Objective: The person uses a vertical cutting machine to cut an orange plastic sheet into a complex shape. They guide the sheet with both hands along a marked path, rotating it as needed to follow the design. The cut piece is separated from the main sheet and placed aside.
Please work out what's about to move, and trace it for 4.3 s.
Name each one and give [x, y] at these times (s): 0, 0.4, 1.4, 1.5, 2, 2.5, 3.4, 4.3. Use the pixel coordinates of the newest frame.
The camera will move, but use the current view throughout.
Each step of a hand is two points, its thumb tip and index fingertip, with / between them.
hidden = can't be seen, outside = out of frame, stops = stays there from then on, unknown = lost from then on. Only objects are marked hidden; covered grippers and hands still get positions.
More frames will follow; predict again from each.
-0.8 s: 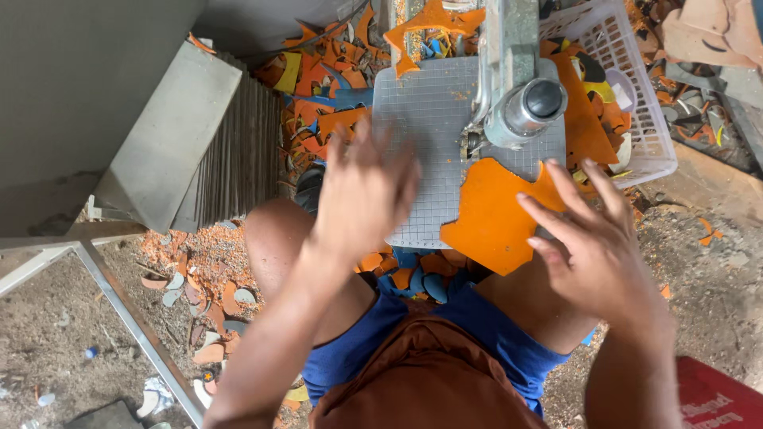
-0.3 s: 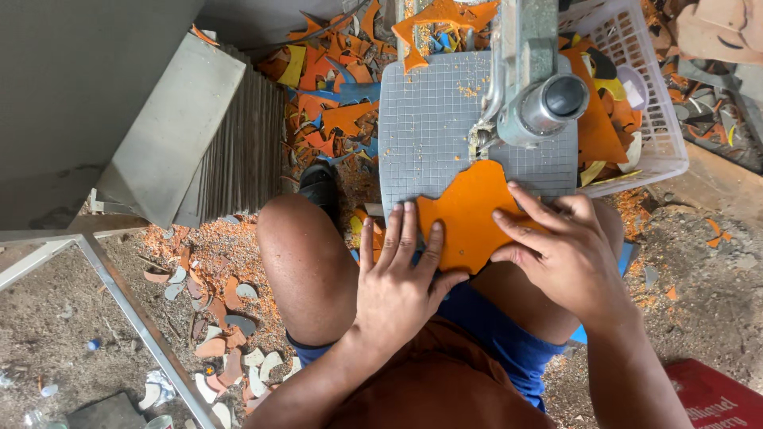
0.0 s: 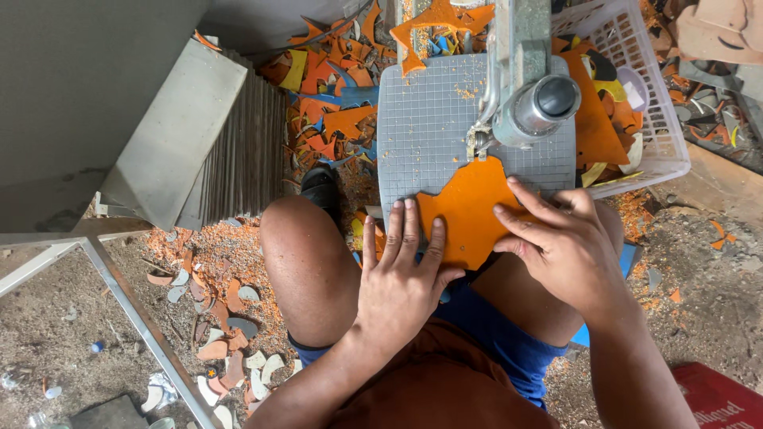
irregular orange plastic sheet: [470, 213] [468, 211] [468, 206] [468, 206] [469, 202] [469, 202] [466, 187] [463, 166]
left hand: [461, 274]/[437, 221] [463, 267]/[437, 217] [462, 261]/[437, 209] [462, 261]/[437, 209] [462, 258]/[438, 207] [466, 258]/[437, 205] [463, 239]/[435, 185] [454, 214]/[437, 157]
right hand: [506, 245]/[498, 213] [513, 240]/[498, 211] [516, 234]/[498, 204] [517, 234]/[497, 204] [517, 232]/[498, 202] [518, 233]/[497, 203] [507, 218]/[498, 185] [504, 197]/[497, 159]

